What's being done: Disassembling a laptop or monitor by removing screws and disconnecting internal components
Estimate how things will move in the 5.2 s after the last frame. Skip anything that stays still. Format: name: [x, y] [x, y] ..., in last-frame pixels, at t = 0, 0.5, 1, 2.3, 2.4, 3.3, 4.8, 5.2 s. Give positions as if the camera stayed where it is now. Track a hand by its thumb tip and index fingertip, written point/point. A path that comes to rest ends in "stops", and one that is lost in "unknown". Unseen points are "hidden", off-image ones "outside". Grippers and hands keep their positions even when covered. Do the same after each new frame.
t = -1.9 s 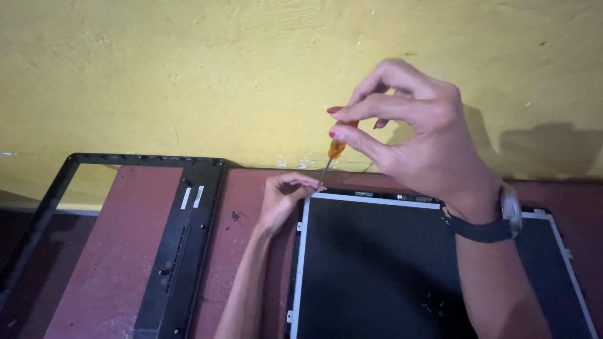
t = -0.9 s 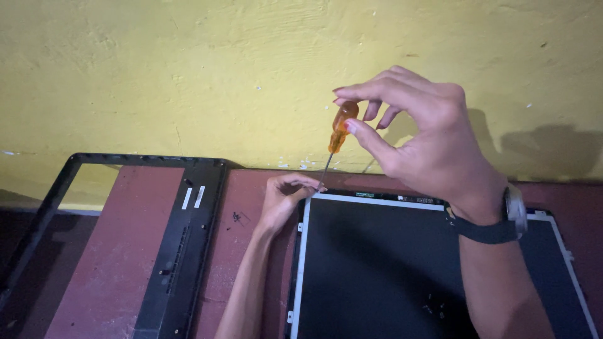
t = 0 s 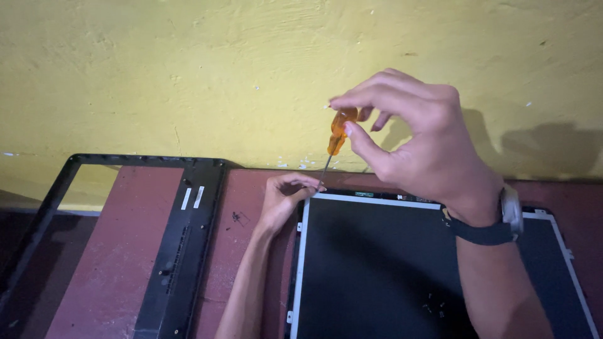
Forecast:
orange-handled screwdriver: [336, 143] [339, 142] [454, 141] [585, 242] [586, 241] [584, 241] [584, 246] [580, 244]
bunch of small black screws: [433, 306] [433, 306] [433, 306] [438, 298] [439, 299] [436, 296] [234, 207] [241, 219]
left hand: [317, 188]/[320, 183] [319, 190]/[318, 183] [318, 180]/[317, 175] [430, 302]/[446, 293] [430, 301]/[444, 295] [399, 290]/[430, 295] [230, 201]/[246, 197] [357, 249]/[358, 246]
right hand: [344, 121]/[333, 108] [334, 126]/[338, 111] [462, 134]/[498, 110] [593, 256]/outside stops

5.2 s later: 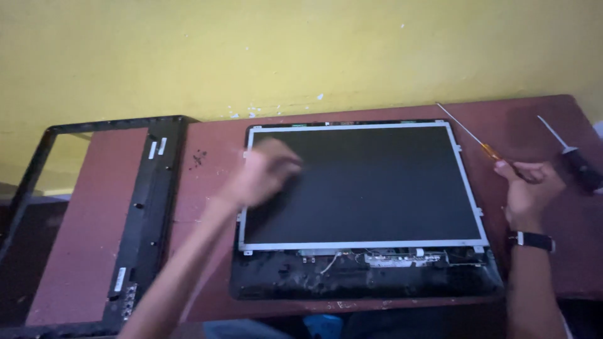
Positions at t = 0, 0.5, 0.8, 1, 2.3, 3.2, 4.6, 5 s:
orange-handled screwdriver: [488, 150] [487, 150] [487, 153] [485, 156] [500, 153] [502, 132] stops
LCD panel with metal frame: [356, 184] [356, 184] [356, 184] [356, 184] [353, 181] [363, 139] [386, 163] [383, 157]
left hand: [296, 166]/[298, 165] [349, 191]/[351, 192] [195, 163]/[204, 154] [193, 164]/[191, 162] [336, 240]/[345, 220] [333, 158]/[333, 154] [237, 166]/[226, 160] [237, 172]/[222, 160]
right hand: [497, 160]/[516, 163] [495, 159]/[514, 162] [492, 163]/[513, 160] [491, 165]/[504, 161] [494, 164]/[504, 157] [466, 151]/[473, 124] [502, 165]/[511, 154] [490, 174]/[491, 174]

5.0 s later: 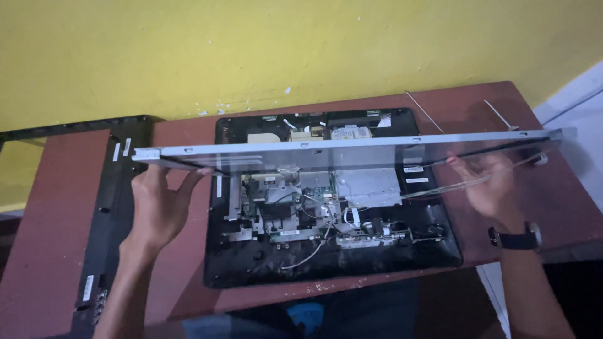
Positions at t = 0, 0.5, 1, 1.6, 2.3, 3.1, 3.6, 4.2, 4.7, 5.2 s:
LCD panel with metal frame: [351, 151] [320, 151] [341, 166] [343, 168] [341, 148] [372, 128] [368, 127] [363, 131] [364, 141] [192, 150]
thin twisted backlight cable: [466, 183] [466, 183] [492, 190] [472, 203] [378, 240] [327, 272] stops
grey display cable with connector: [311, 200] hidden hidden hidden hidden [318, 204] [308, 228] [343, 274] stops
left hand: [205, 172]/[188, 161] [367, 142]/[339, 126] [352, 161]/[319, 167] [343, 164]/[320, 170] [352, 144]/[341, 129] [347, 102]/[330, 98] [345, 101]/[328, 100] [342, 114]/[342, 81] [243, 156]/[233, 136] [74, 237]/[60, 225]
right hand: [449, 161]/[451, 160] [445, 161]/[462, 162] [567, 177]/[539, 172] [547, 172]/[542, 174] [396, 245]/[396, 242] [294, 170]/[287, 184] [285, 203]/[288, 226] [487, 145]/[516, 125] [475, 140]/[491, 129] [298, 21]/[320, 39]

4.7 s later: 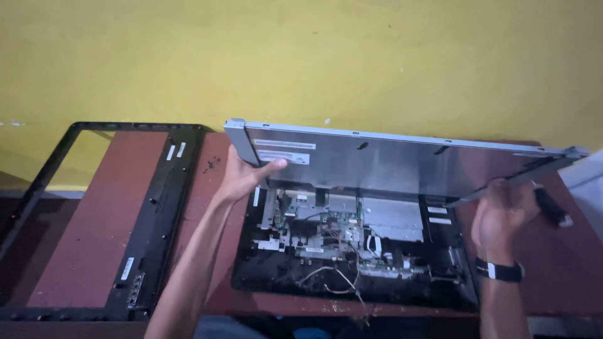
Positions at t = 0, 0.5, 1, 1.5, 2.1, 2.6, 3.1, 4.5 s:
LCD panel with metal frame: [391, 166] [246, 150] [92, 220] [103, 221] [108, 218] [118, 220] [130, 201] [130, 201]
black computer chassis with electronics: [351, 226] [351, 226] [351, 226] [351, 226] [351, 226] [351, 226] [351, 226] [352, 203]
left hand: [285, 162]/[277, 144] [138, 206]/[126, 196] [15, 296]/[28, 300] [51, 319]/[38, 289] [65, 297]/[4, 323] [79, 290]/[19, 317] [69, 253]/[0, 260] [270, 206]/[256, 171]
right hand: [496, 179]/[512, 171] [349, 57]/[366, 73] [121, 96]/[117, 87] [128, 119]/[122, 116] [129, 121]/[129, 125] [133, 125]/[133, 129] [167, 130]/[169, 127] [444, 195]/[441, 182]

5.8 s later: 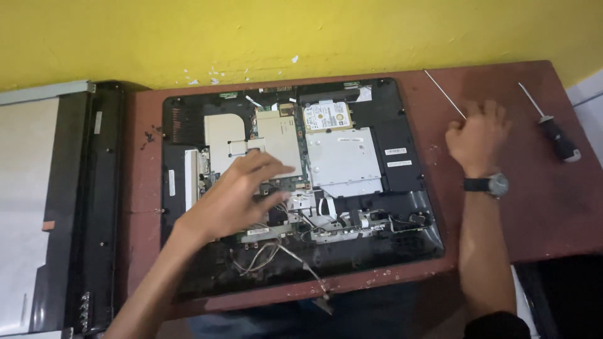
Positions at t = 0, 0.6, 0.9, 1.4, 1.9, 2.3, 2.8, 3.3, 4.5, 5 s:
orange-handled screwdriver: [463, 115] [483, 98] [458, 83] [351, 106] [354, 103] [348, 104] [324, 99] [332, 109] [324, 106] [327, 108]
left hand: [289, 197]/[294, 172] [283, 168]/[286, 152] [284, 151]/[289, 124] [301, 154]/[305, 143] [305, 154]/[315, 145] [310, 150]/[316, 148] [309, 153]/[315, 152] [303, 157]/[310, 150] [304, 181]/[303, 162] [306, 182]/[301, 159]
right hand: [460, 126]/[463, 102] [482, 106]/[496, 97] [461, 85]/[499, 67] [368, 83]/[395, 49] [371, 85]/[403, 48] [363, 90]/[390, 53] [353, 62]/[350, 45] [354, 80]/[368, 76] [345, 70]/[357, 61] [343, 78]/[361, 76]

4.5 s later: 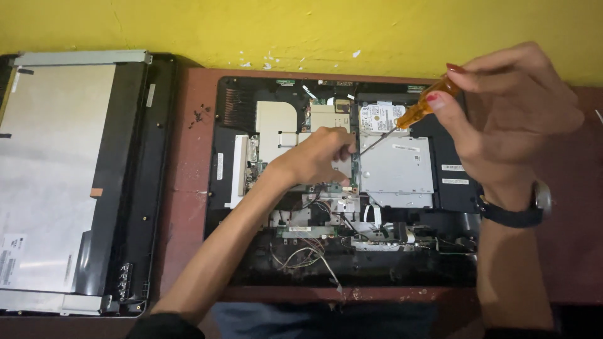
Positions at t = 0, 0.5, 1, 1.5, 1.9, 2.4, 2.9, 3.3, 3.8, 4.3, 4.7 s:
left hand: [344, 183]/[347, 163] [346, 185]/[345, 160] [345, 186]/[348, 156] [344, 179]/[347, 154] [342, 175]/[352, 156] [342, 173]/[349, 155] [342, 173]/[348, 155] [342, 171]/[348, 154] [344, 174]/[350, 142] stops
right hand: [431, 77]/[450, 70] [426, 86]/[452, 87] [429, 99]/[445, 94] [420, 105]/[439, 94] [410, 82]/[432, 77] [415, 79]/[431, 75] [415, 90]/[424, 86] [410, 83]/[432, 83] [409, 91]/[426, 83] [428, 87]/[443, 71] [423, 85]/[446, 64]

